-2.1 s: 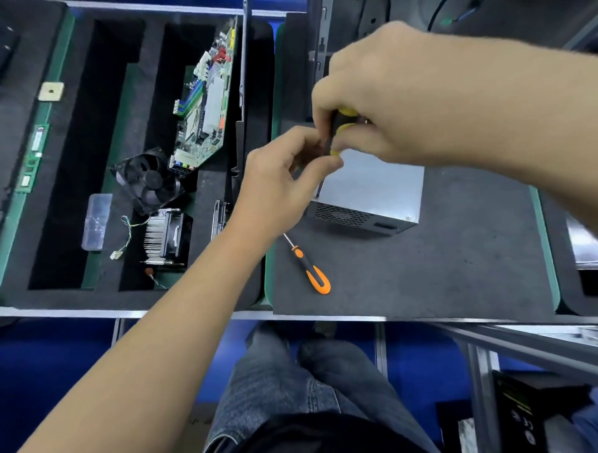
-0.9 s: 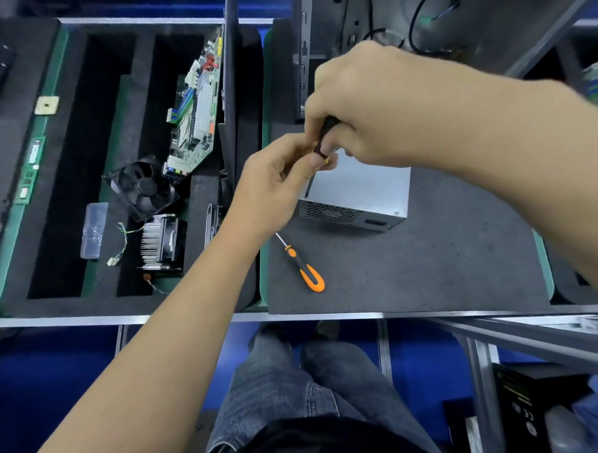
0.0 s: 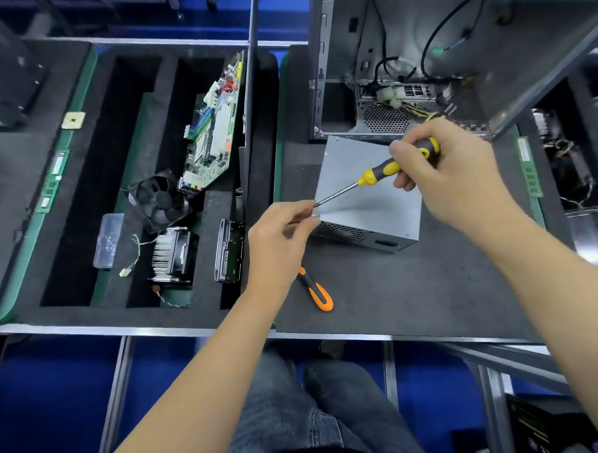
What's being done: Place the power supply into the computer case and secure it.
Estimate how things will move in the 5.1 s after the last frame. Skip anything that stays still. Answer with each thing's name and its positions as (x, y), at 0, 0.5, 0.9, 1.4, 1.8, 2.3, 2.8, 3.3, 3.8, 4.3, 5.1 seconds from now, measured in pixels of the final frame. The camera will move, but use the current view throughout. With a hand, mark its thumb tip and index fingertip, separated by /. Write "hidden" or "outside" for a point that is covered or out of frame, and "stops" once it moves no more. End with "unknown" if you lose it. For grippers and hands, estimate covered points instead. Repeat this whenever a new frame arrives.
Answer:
yellow and black screwdriver: (381, 172) (380, 177) (377, 177) (340, 181) (338, 179) (337, 176) (338, 170) (360, 155) (387, 82) (379, 81) (361, 84)
left hand: (313, 221)/(316, 206) (311, 221)/(317, 215) (313, 220)/(317, 213) (314, 222)/(318, 211) (312, 215)/(317, 210) (315, 216)/(317, 214) (317, 215)/(317, 212) (315, 201)/(316, 204) (348, 144)/(341, 135) (344, 147)/(341, 128) (341, 138)/(340, 138)
right hand: (394, 142)/(401, 148) (394, 144)/(399, 152) (387, 147)/(396, 155) (315, 160)/(348, 144) (307, 174)/(347, 144) (324, 158)/(330, 145) (337, 160)/(337, 146) (351, 128)/(377, 119) (389, 55)/(410, 70) (383, 54)/(398, 70) (352, 52)/(354, 44)

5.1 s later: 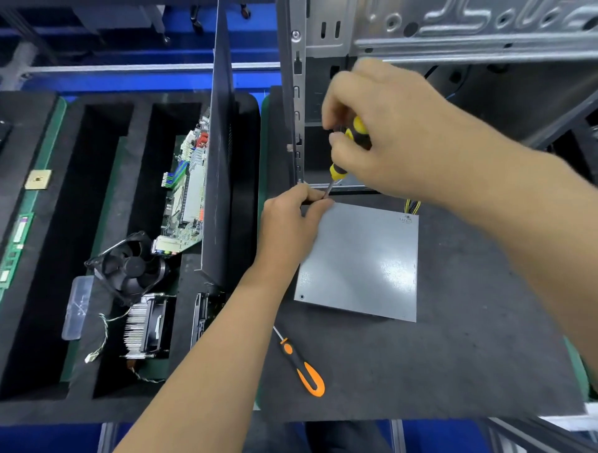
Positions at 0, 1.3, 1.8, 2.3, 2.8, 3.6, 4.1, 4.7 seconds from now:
yellow and black screwdriver: (341, 165) (334, 159) (333, 153) (332, 145) (338, 159) (347, 160) (367, 302) (224, 343)
left hand: (326, 200)/(325, 200) (344, 193)/(331, 164) (350, 170)/(333, 150) (327, 161)/(336, 153) (348, 175)/(329, 141) (343, 177)/(338, 165) (312, 302)/(320, 292) (39, 335)/(42, 297)
right hand: (328, 133)/(331, 122) (307, 127)/(346, 117) unknown

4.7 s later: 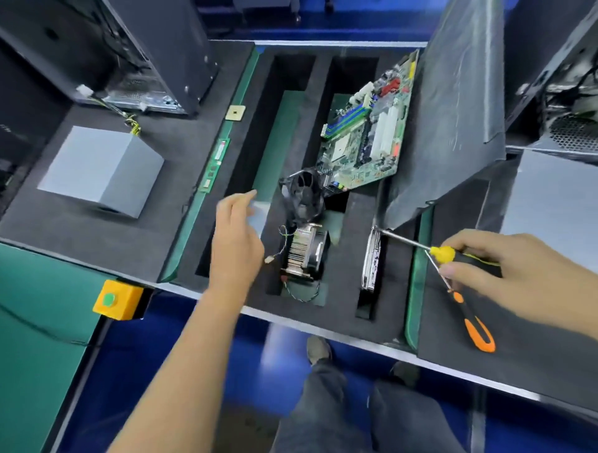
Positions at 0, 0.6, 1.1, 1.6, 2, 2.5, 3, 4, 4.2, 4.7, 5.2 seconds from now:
yellow and black screwdriver: (448, 255) (382, 245) (433, 249) (583, 267) outside (522, 310) (528, 307) outside outside outside outside
clear plastic screw box: (259, 217) (274, 218) (289, 220) (433, 279) (518, 248) (501, 256) (493, 257) (537, 264) (541, 266) (542, 265) (547, 266)
left hand: (248, 226)/(256, 196) (258, 250)/(266, 191) (280, 264)/(289, 175) (440, 336)/(415, 216) (563, 295)/(477, 195) (466, 281)/(471, 209) (459, 286)/(461, 214) (478, 258)/(479, 253) (485, 260)/(483, 254) (485, 253)/(487, 256) (486, 254)/(488, 257)
right hand: (445, 271)/(438, 268) (379, 254)/(378, 255) (399, 262)/(434, 259) outside outside (497, 306)/(533, 307) (488, 307)/(532, 305) (595, 260)/outside (595, 261)/outside (592, 260)/outside (592, 265)/outside

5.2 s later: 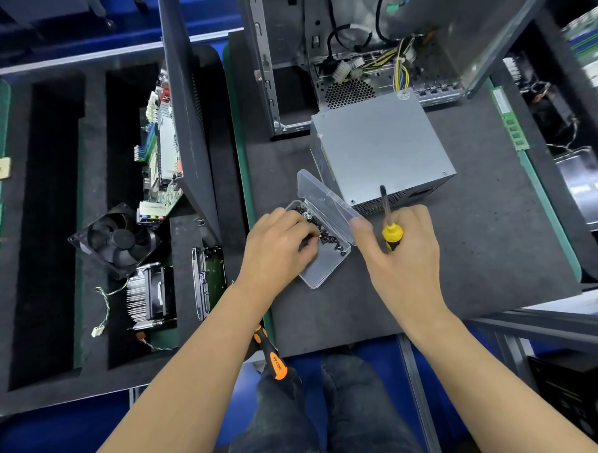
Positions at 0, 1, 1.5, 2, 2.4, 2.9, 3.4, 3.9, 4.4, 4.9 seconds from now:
yellow and black screwdriver: (392, 231) (267, 349) (349, 311) (419, 256) (381, 245) (379, 244) (381, 242) (403, 196) (444, 175) (431, 169)
orange and black screwdriver: (267, 347) (262, 347) (338, 301) (415, 241) (468, 235) stops
clear plastic screw box: (322, 238) (315, 248) (314, 244) (338, 250) stops
small screw: hidden hidden hidden hidden (311, 210) (311, 211) (308, 210) (316, 203) (356, 198) (358, 199)
left hand: (307, 232)/(310, 234) (300, 238)/(304, 246) (291, 225)/(299, 224) (284, 219)/(289, 219) (307, 209)/(318, 206) (304, 208)/(317, 209) (304, 207)/(316, 211) (308, 203)/(318, 202) (347, 211)/(344, 203) (341, 206)/(342, 191)
right hand: (360, 220)/(389, 241) (260, 353)/(276, 338) (344, 315)/(358, 311) (403, 246)/(427, 252) (374, 232)/(371, 242) (371, 229)/(367, 244) (365, 228)/(365, 254) (426, 188)/(434, 181) (452, 154)/(431, 167) (426, 153)/(423, 161)

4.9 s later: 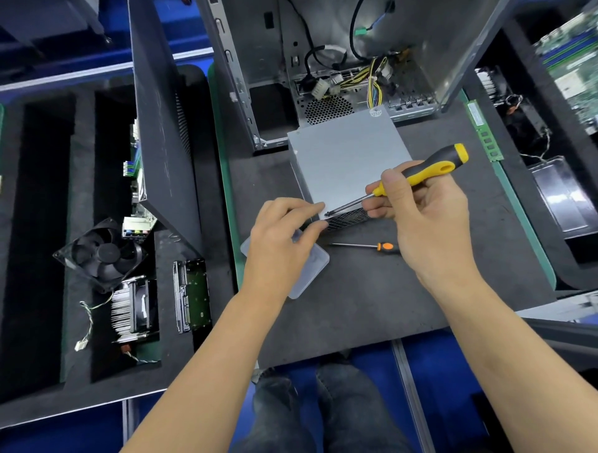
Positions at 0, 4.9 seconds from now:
left hand: (315, 219)/(316, 205) (317, 220)/(312, 227)

